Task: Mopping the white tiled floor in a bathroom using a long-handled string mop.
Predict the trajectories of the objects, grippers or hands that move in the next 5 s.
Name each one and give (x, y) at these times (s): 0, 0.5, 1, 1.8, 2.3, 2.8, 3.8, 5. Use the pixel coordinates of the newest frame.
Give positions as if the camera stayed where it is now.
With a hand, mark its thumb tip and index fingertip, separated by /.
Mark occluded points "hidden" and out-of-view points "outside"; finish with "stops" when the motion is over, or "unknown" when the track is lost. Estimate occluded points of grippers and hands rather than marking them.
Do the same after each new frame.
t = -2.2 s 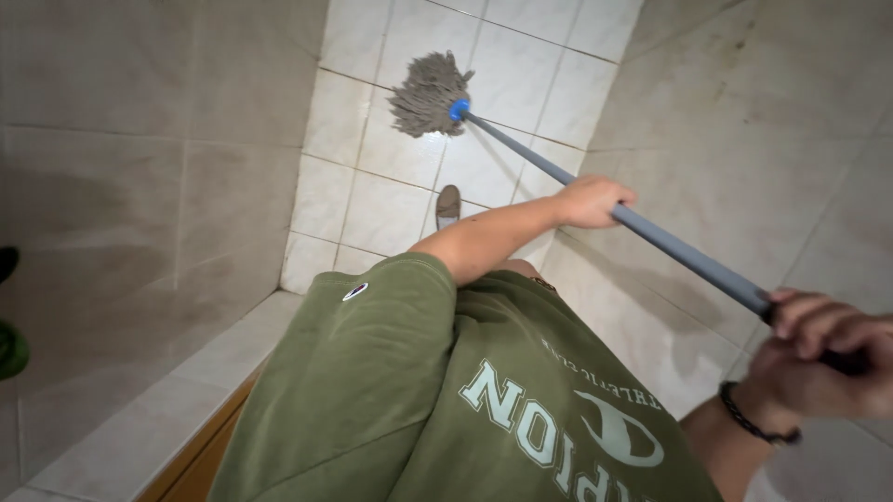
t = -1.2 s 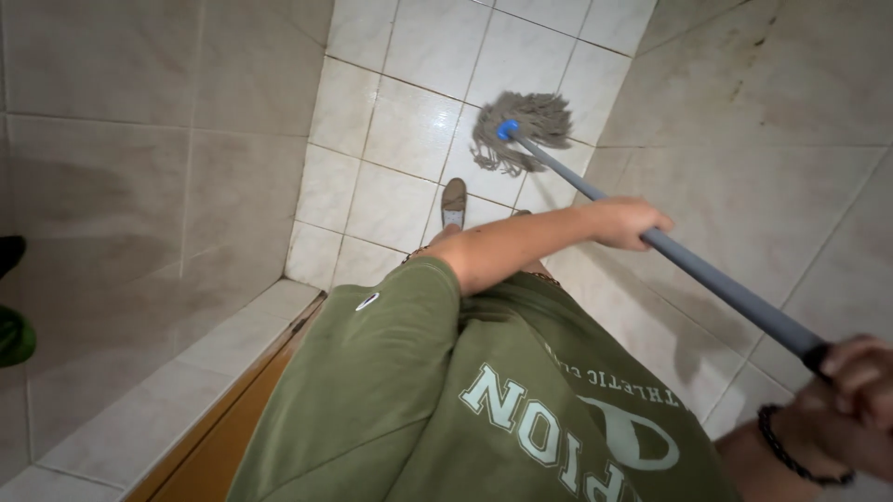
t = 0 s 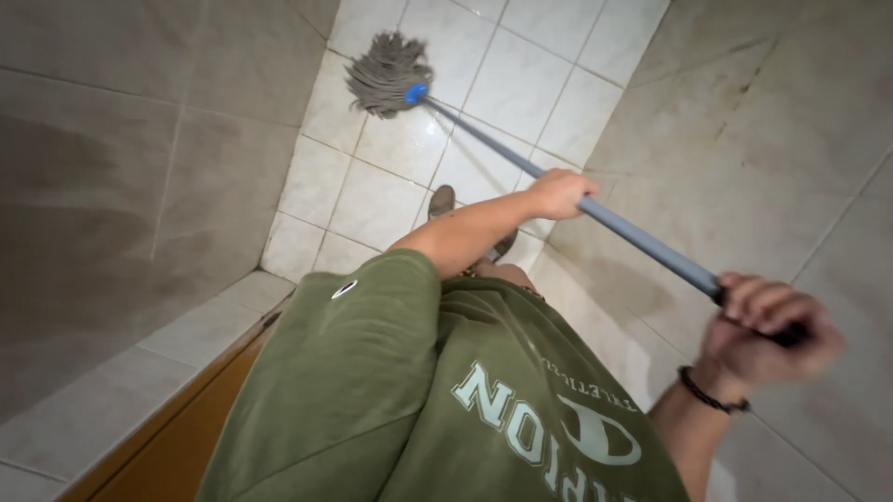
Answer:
grey string mop with long handle: (526, 165) (643, 227) (558, 196) (378, 128) (504, 193) (617, 245) (474, 146) (592, 236)
left hand: (587, 209)/(584, 205) (705, 282)/(703, 275) (622, 249)/(623, 242) (454, 165)/(452, 160) (568, 222)/(567, 219) (681, 294)/(680, 288) (536, 198)/(538, 189) (636, 292)/(646, 282)
right hand: (825, 321)/(768, 336) outside (866, 413)/(823, 400) (592, 222)/(572, 240) (817, 368)/(766, 368) (870, 460)/(849, 481) (725, 325)/(693, 325) outside

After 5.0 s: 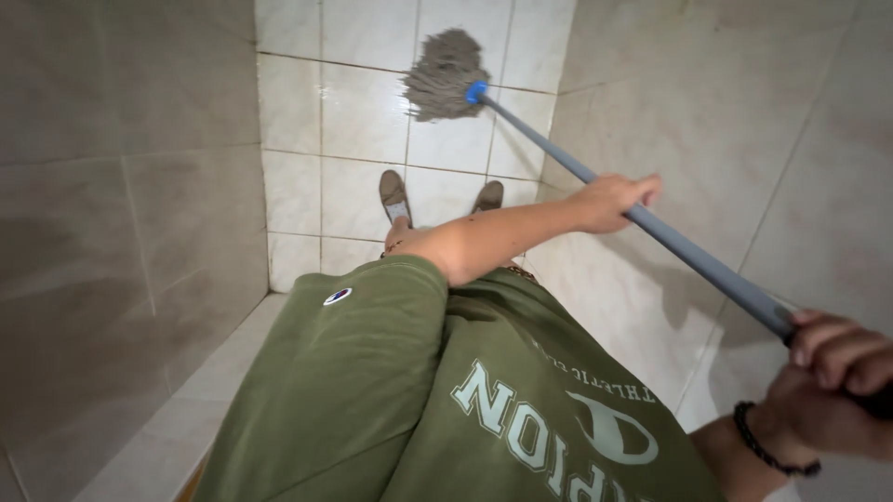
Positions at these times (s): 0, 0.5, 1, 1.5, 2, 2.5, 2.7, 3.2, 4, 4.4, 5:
grey string mop with long handle: (575, 167) (602, 178) (621, 80) outside outside (584, 119) (570, 170) (534, 165) outside (566, 11) (561, 195)
left hand: (637, 212)/(645, 198) (629, 257)/(644, 250) (603, 164)/(617, 163) (486, 111)/(507, 62) (519, 89)/(552, 35) (601, 206)/(593, 196) (608, 259)/(597, 251) (571, 243)/(562, 234) (560, 39)/(580, 17) (568, 111)/(573, 104) (622, 285)/(633, 271)
right hand: outside/(834, 393) (791, 453)/(751, 451) (631, 289)/(632, 294) (554, 70)/(563, 71) (557, 108)/(566, 113) (617, 333)/(623, 340) (673, 432)/(681, 439) (661, 429)/(657, 421) (557, 50)/(565, 53) (562, 171)/(571, 174) (787, 470)/(766, 467)

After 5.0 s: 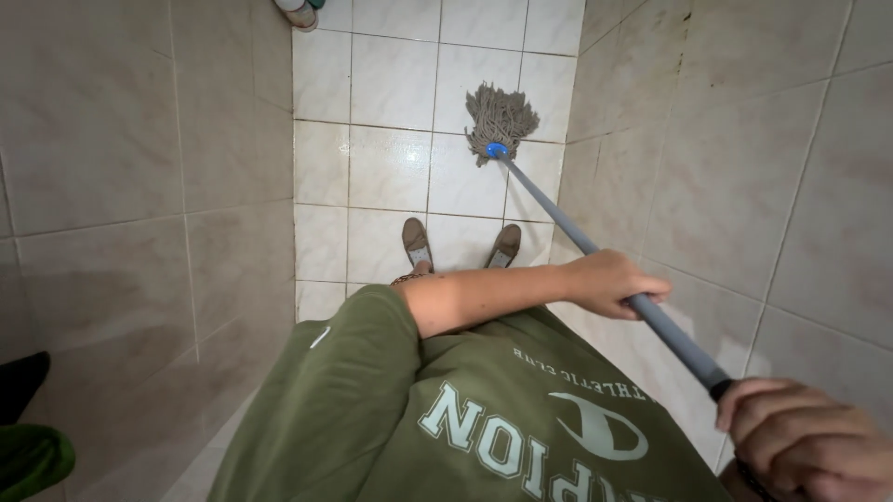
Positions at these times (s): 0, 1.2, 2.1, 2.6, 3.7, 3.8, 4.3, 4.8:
grey string mop with long handle: (575, 234) (512, 101) (521, 221) (480, 102) (377, 232) (368, 235) (359, 196) (329, 100)
left hand: (638, 315)/(647, 301) (535, 149)/(539, 151) (605, 266)/(620, 257) (536, 146)/(556, 129) (468, 226)/(466, 210) (453, 221)/(450, 207) (450, 165)/(447, 158) (430, 87)/(425, 73)
right hand: (811, 473)/(795, 476) (542, 220)/(543, 234) (768, 417)/(768, 408) (597, 214)/(598, 232) (562, 261)/(585, 269) (539, 247)/(563, 251) (556, 131)/(574, 156) (479, 100)/(504, 120)

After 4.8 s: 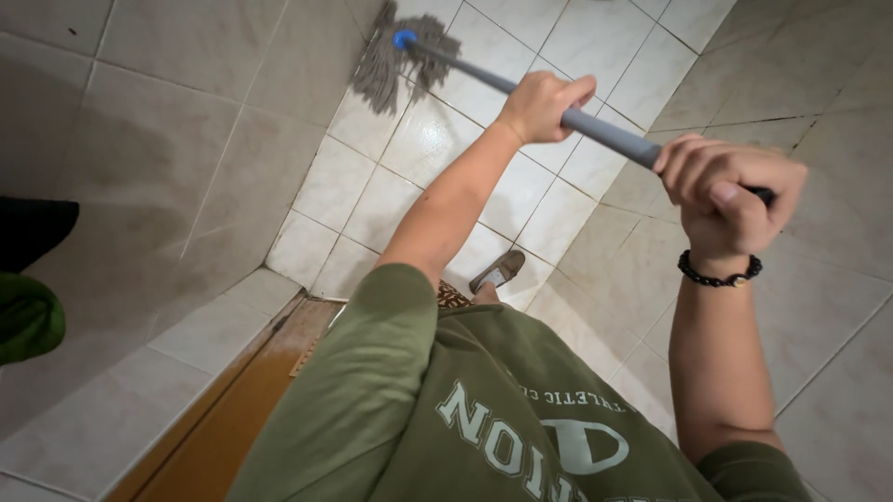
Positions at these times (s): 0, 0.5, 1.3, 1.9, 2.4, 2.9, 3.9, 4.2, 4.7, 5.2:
grey string mop with long handle: (500, 84) (493, 117) (460, 194) (612, 254) (659, 279) (589, 234) (573, 213) (636, 263) (657, 290) (609, 235)
left hand: (571, 112)/(580, 100) (562, 147)/(564, 137) (533, 205)/(538, 179) (705, 310)/(703, 288) (708, 350)/(724, 340) (627, 294)/(637, 286) (610, 251)/(613, 241) (687, 326)/(693, 305) (665, 355)/(675, 348) (626, 295)/(634, 287)
right hand: (719, 189)/(709, 211) (718, 228)/(707, 249) (748, 229)/(711, 261) unknown

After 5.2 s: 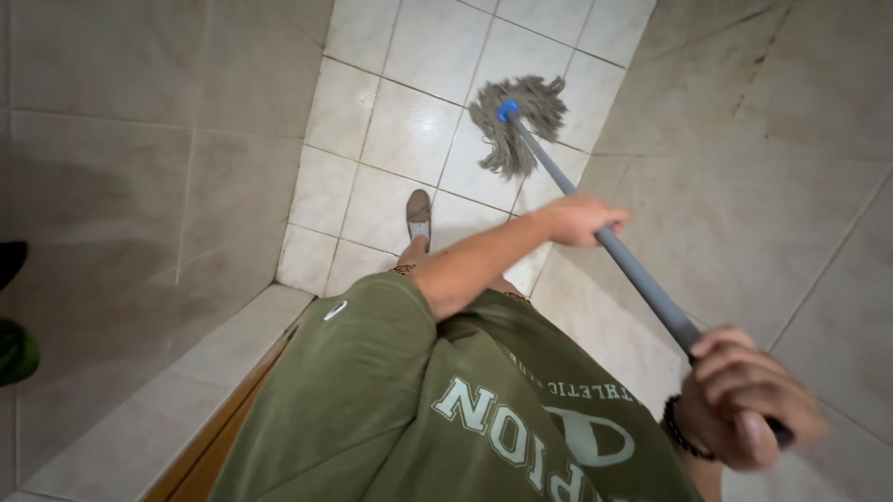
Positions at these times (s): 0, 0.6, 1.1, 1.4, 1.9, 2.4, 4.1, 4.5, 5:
grey string mop with long handle: (562, 181) (430, 93) (545, 129) (639, 184) (661, 203) (525, 160) (643, 239) (578, 207) (442, 124)
left hand: (607, 242)/(614, 232) (477, 134)/(481, 127) (587, 168)/(596, 153) (681, 236)/(686, 222) (692, 262)/(706, 250) (586, 206)/(595, 184) (706, 299)/(712, 296) (645, 260)/(654, 255) (505, 151)/(516, 138)
right hand: (746, 420)/(727, 410) (576, 227)/(560, 230) (789, 297)/(746, 313) outside/(873, 426) (885, 431)/(858, 419) (794, 317)/(773, 323) outside outside/(859, 417) (681, 201)/(676, 220)

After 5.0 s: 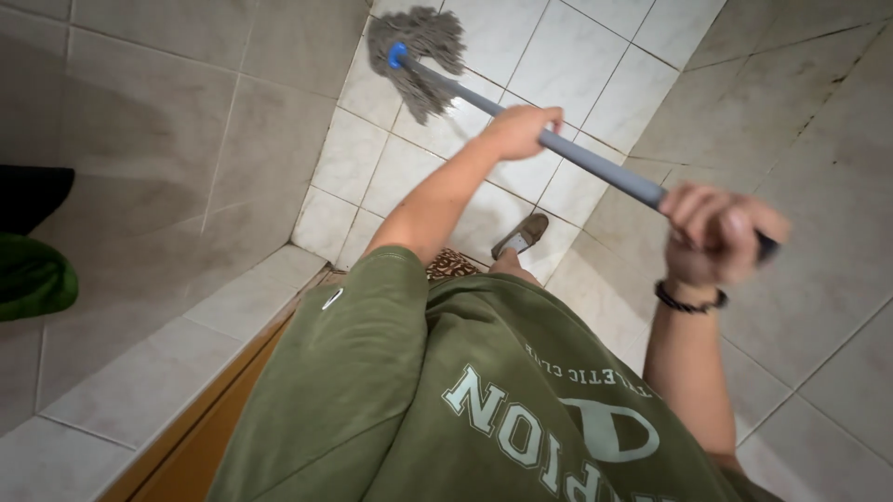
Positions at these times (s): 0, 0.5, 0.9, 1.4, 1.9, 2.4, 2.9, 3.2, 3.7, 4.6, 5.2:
grey string mop with long handle: (487, 106) (528, 138) (639, 213) (676, 240) (600, 176) (483, 83) (564, 135) (638, 220) (684, 277) (757, 110) (779, 48)
left hand: (541, 143)/(555, 131) (570, 176)/(587, 172) (685, 267)/(704, 267) (707, 305)/(713, 305) (644, 237)/(651, 235) (522, 132)/(541, 121) (612, 190)/(613, 180) (683, 296)/(680, 282) (682, 360)/(681, 349) (684, 175)/(689, 170) (700, 121)/(736, 104)
right hand: (736, 220)/(723, 238) (809, 286)/(768, 304) outside outside (862, 432)/(838, 429) (643, 244)/(621, 242) (799, 342)/(744, 344) outside outside (695, 278)/(714, 295) (710, 147)/(717, 146)

